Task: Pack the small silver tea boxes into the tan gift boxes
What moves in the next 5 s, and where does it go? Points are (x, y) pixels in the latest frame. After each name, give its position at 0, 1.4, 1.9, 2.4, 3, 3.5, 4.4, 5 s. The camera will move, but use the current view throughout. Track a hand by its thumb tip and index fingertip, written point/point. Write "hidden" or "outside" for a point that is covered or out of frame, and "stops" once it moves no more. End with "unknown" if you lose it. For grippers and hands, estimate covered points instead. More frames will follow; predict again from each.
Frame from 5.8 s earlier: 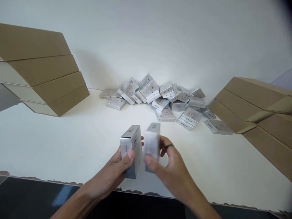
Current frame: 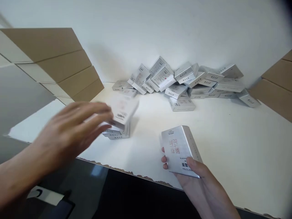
small silver tea box: (128, 93) (123, 96) (96, 108) (107, 118) (109, 117) (102, 116) (108, 115) (108, 115)
small silver tea box: (181, 151) (178, 154) (179, 155) (180, 155) (179, 156) (181, 156) (182, 150) (163, 131)
right hand: (188, 151)/(171, 145) (185, 152)/(169, 143) (187, 154)/(171, 140) (185, 152)/(172, 142) (185, 155)/(170, 144) (187, 155)/(171, 145) (195, 143)/(173, 139) (159, 116)/(168, 112)

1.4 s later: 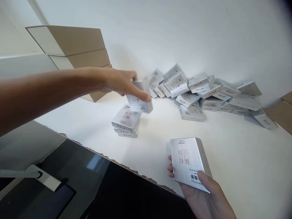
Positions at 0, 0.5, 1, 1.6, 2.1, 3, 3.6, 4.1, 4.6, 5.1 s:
small silver tea box: (126, 128) (126, 128) (126, 128) (126, 128) (126, 128) (126, 128) (126, 128) (126, 128) (132, 102) (124, 117)
small silver tea box: (127, 117) (127, 117) (127, 117) (127, 117) (127, 117) (127, 117) (127, 117) (127, 117) (127, 104) (123, 125)
small silver tea box: (140, 97) (116, 105) (124, 115) (125, 115) (119, 113) (124, 113) (124, 113) (124, 113) (126, 120) (125, 135)
small silver tea box: (190, 162) (190, 163) (191, 163) (190, 164) (191, 165) (193, 159) (176, 137) (173, 136) stops
left hand: (144, 97)/(139, 89) (113, 99)/(114, 109) (119, 145)/(103, 139) (133, 126)/(111, 114) (128, 123)/(100, 111) (125, 136)/(96, 114) (114, 144)/(98, 129) (114, 96)/(118, 108) unknown
right hand: (197, 162)/(179, 150) (199, 164)/(181, 148) (197, 162)/(181, 150) (197, 164)/(179, 151) (199, 165)/(180, 153) (209, 154)/(182, 147) (172, 122)/(180, 119) (147, 111)/(150, 118) (126, 117)/(138, 106) (123, 146)/(128, 106)

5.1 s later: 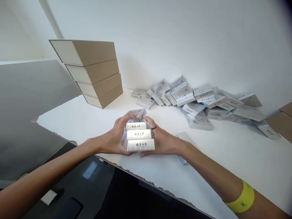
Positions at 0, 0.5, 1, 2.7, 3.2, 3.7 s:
small silver tea box: (137, 114) (137, 114) (137, 114) (142, 122) (146, 124) (149, 126)
small silver tea box: (136, 126) (137, 121) (141, 123) (143, 130) (146, 125) (150, 121)
small silver tea box: (139, 134) (138, 128) (141, 130) (143, 138) (147, 126) (150, 116)
small silver tea box: (141, 145) (139, 139) (141, 142) (144, 150) (146, 133) (152, 106)
left hand: (134, 152)/(135, 115) (135, 154)/(134, 115) (126, 130)/(130, 105) (136, 167)/(142, 120) (147, 127)/(146, 115) (150, 94)/(145, 103)
right hand: (141, 157)/(141, 115) (138, 155)/(142, 113) (138, 153)/(145, 117) (139, 168)/(130, 142) (139, 135)/(141, 118) (165, 98)/(163, 110)

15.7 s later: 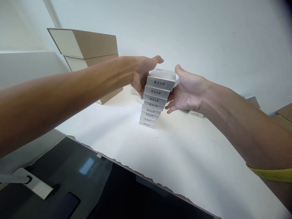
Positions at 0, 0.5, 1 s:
left hand: (164, 64)/(162, 84) (164, 67)/(161, 86) (137, 83)/(147, 106)

